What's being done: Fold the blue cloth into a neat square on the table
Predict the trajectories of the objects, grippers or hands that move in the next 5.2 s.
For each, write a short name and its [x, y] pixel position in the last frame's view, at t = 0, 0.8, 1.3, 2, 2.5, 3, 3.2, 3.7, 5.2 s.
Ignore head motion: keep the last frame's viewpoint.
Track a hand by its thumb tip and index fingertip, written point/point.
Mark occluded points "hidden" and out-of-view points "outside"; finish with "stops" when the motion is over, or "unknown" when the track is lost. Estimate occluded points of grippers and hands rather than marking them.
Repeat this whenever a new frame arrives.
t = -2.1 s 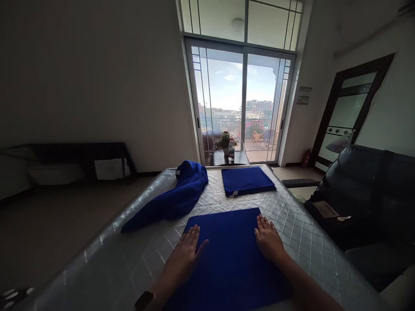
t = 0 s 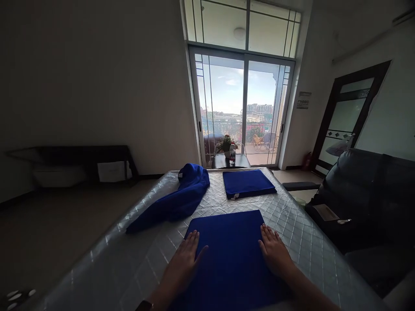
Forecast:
left hand: [206, 248]/[199, 234] [258, 263]/[253, 237] [243, 264]/[237, 241] [210, 268]/[201, 246] [271, 271]/[267, 245] [191, 296]/[194, 268] [191, 300]/[192, 268] [272, 274]/[266, 247] [196, 284]/[193, 260]
right hand: [260, 241]/[261, 228] [262, 252]/[262, 236] [263, 251]/[263, 235] [264, 268]/[264, 249] [265, 272]/[264, 251] [265, 271]/[266, 249] [266, 273]/[266, 252] [267, 287]/[263, 264] [258, 249]/[263, 234]

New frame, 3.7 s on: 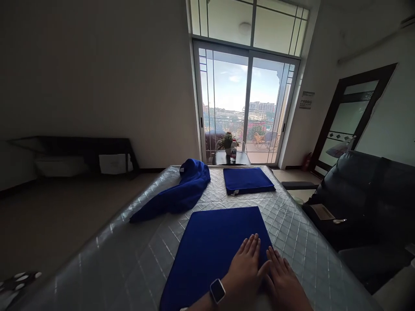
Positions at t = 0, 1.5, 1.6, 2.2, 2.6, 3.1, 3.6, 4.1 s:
left hand: [267, 265]/[263, 240] [195, 271]/[193, 250] [204, 267]/[201, 246] [247, 253]/[241, 232] [209, 247]/[200, 230] [208, 246]/[200, 230] [209, 246]/[202, 230] [258, 233]/[252, 218]
right hand: [262, 277]/[259, 256] [255, 242]/[260, 229] stops

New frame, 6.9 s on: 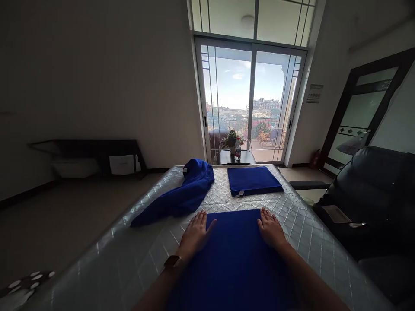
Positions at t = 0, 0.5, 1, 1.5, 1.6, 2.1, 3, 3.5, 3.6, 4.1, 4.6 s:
left hand: [214, 222]/[205, 213] [223, 220]/[212, 211] [262, 221]/[255, 212] [212, 221]/[206, 211] [212, 221]/[205, 212] [212, 220]/[204, 211] [268, 233]/[264, 219] [210, 230]/[210, 217] [208, 230]/[205, 217] [211, 229]/[203, 217] [207, 228]/[203, 217]
right hand: [259, 220]/[261, 210] [258, 220]/[261, 210] [260, 223]/[261, 211] [259, 221]/[261, 210] [259, 221]/[261, 210] [259, 222]/[262, 211] [262, 230]/[262, 217] [261, 228]/[264, 216] [261, 228]/[264, 216] [259, 223]/[261, 212] [257, 221]/[261, 211]

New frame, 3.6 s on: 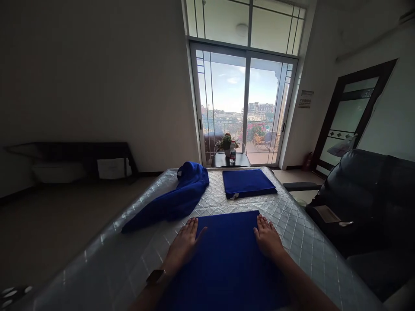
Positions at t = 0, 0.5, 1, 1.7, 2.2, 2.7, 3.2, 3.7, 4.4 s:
left hand: [202, 233]/[200, 220] [205, 232]/[197, 220] [201, 230]/[198, 220] [257, 224]/[251, 214] [206, 225]/[204, 215] [207, 223]/[200, 215] [206, 222]/[200, 215] [214, 223]/[210, 213] [220, 239]/[213, 226]

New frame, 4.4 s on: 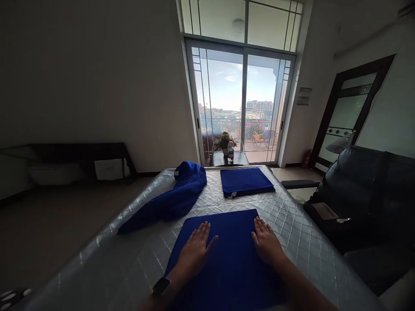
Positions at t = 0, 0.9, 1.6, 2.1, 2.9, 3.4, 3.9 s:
left hand: [217, 239]/[210, 225] [203, 241]/[197, 228] [255, 255]/[251, 233] [192, 257]/[186, 240] [271, 267]/[267, 243] [185, 285]/[189, 259] [212, 281]/[208, 255]
right hand: [253, 233]/[255, 220] [256, 244]/[259, 229] [257, 246]/[256, 230] [257, 244]/[257, 229] [261, 265]/[257, 244] [260, 263]/[261, 243] [264, 283]/[263, 258]

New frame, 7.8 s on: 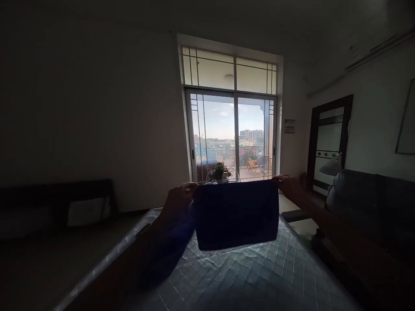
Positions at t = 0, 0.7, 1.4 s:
folded blue cloth: [237, 214] [244, 226] [242, 215]
left hand: [197, 196]/[199, 198] [217, 231]/[222, 231] [220, 238]/[227, 230]
right hand: [275, 186]/[271, 188] [270, 217]/[268, 217] [259, 227]/[256, 219]

